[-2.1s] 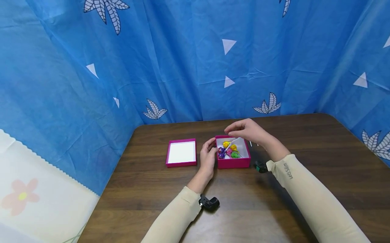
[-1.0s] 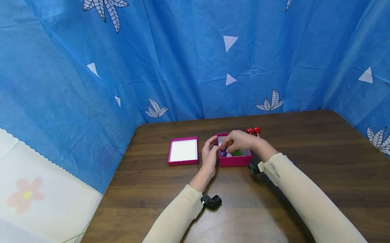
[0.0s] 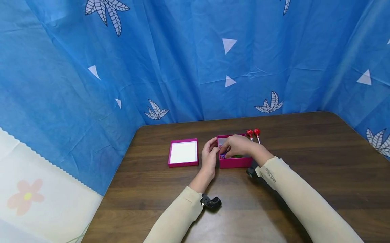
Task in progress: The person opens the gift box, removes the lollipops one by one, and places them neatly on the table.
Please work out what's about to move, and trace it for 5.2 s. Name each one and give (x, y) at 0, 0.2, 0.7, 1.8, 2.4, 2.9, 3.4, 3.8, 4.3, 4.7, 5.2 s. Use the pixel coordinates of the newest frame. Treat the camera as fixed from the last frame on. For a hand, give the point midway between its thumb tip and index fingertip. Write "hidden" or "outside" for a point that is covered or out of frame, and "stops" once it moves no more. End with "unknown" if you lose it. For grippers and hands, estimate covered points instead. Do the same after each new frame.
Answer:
purple lollipop: (223, 156) (223, 156) (225, 153) (239, 135) (250, 130) (260, 130) (265, 133) stops
right hand: (223, 157) (223, 157) (223, 155) (240, 133) (251, 129) (261, 129) (267, 129) stops

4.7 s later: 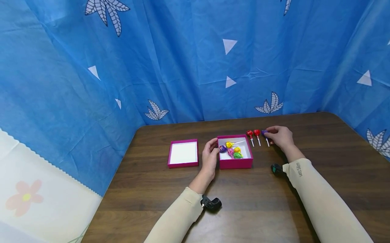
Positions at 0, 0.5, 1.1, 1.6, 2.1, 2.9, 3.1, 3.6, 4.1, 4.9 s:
right hand: (268, 132) (268, 131) (271, 130) (269, 125) (251, 134) (239, 149) (238, 150) (235, 154) stops

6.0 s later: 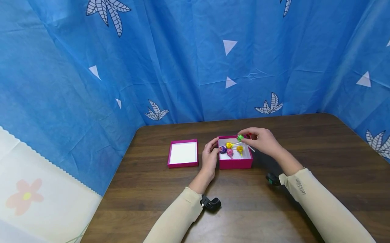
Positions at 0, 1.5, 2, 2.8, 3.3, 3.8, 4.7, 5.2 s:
green lollipop: (243, 140) (273, 128) (273, 132) (275, 136) stops
right hand: (242, 138) (275, 123) (275, 127) (276, 131) (276, 132) (276, 132) (277, 122) (274, 118)

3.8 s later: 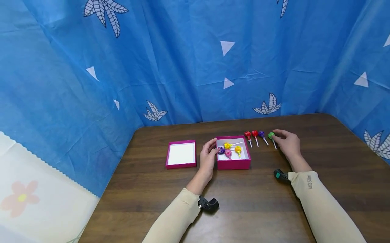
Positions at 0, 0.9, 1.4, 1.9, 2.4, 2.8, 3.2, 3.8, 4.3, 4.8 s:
right hand: (274, 133) (275, 123) (271, 118) (262, 119) (250, 126) (242, 133) (238, 137) (234, 143) (230, 146) (229, 149)

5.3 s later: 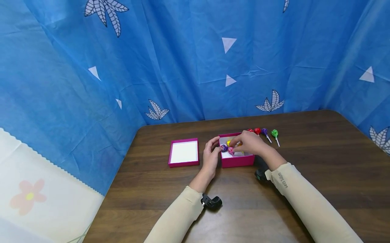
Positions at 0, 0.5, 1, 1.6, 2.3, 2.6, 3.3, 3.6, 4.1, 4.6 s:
pink lollipop: (232, 151) (231, 151) (231, 151) (231, 149) (232, 142) (235, 137) (258, 123) (264, 121) (278, 122) (283, 129)
right hand: (232, 150) (230, 150) (231, 150) (230, 149) (231, 139) (236, 134) (259, 119) (266, 116) (280, 116) (285, 124)

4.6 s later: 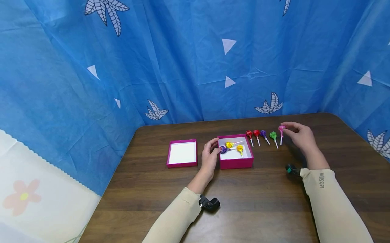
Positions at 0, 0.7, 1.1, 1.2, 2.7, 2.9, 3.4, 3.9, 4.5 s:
right hand: (284, 126) (284, 132) (283, 132) (284, 132) (281, 119) (276, 115) (256, 120) (233, 146) (227, 159)

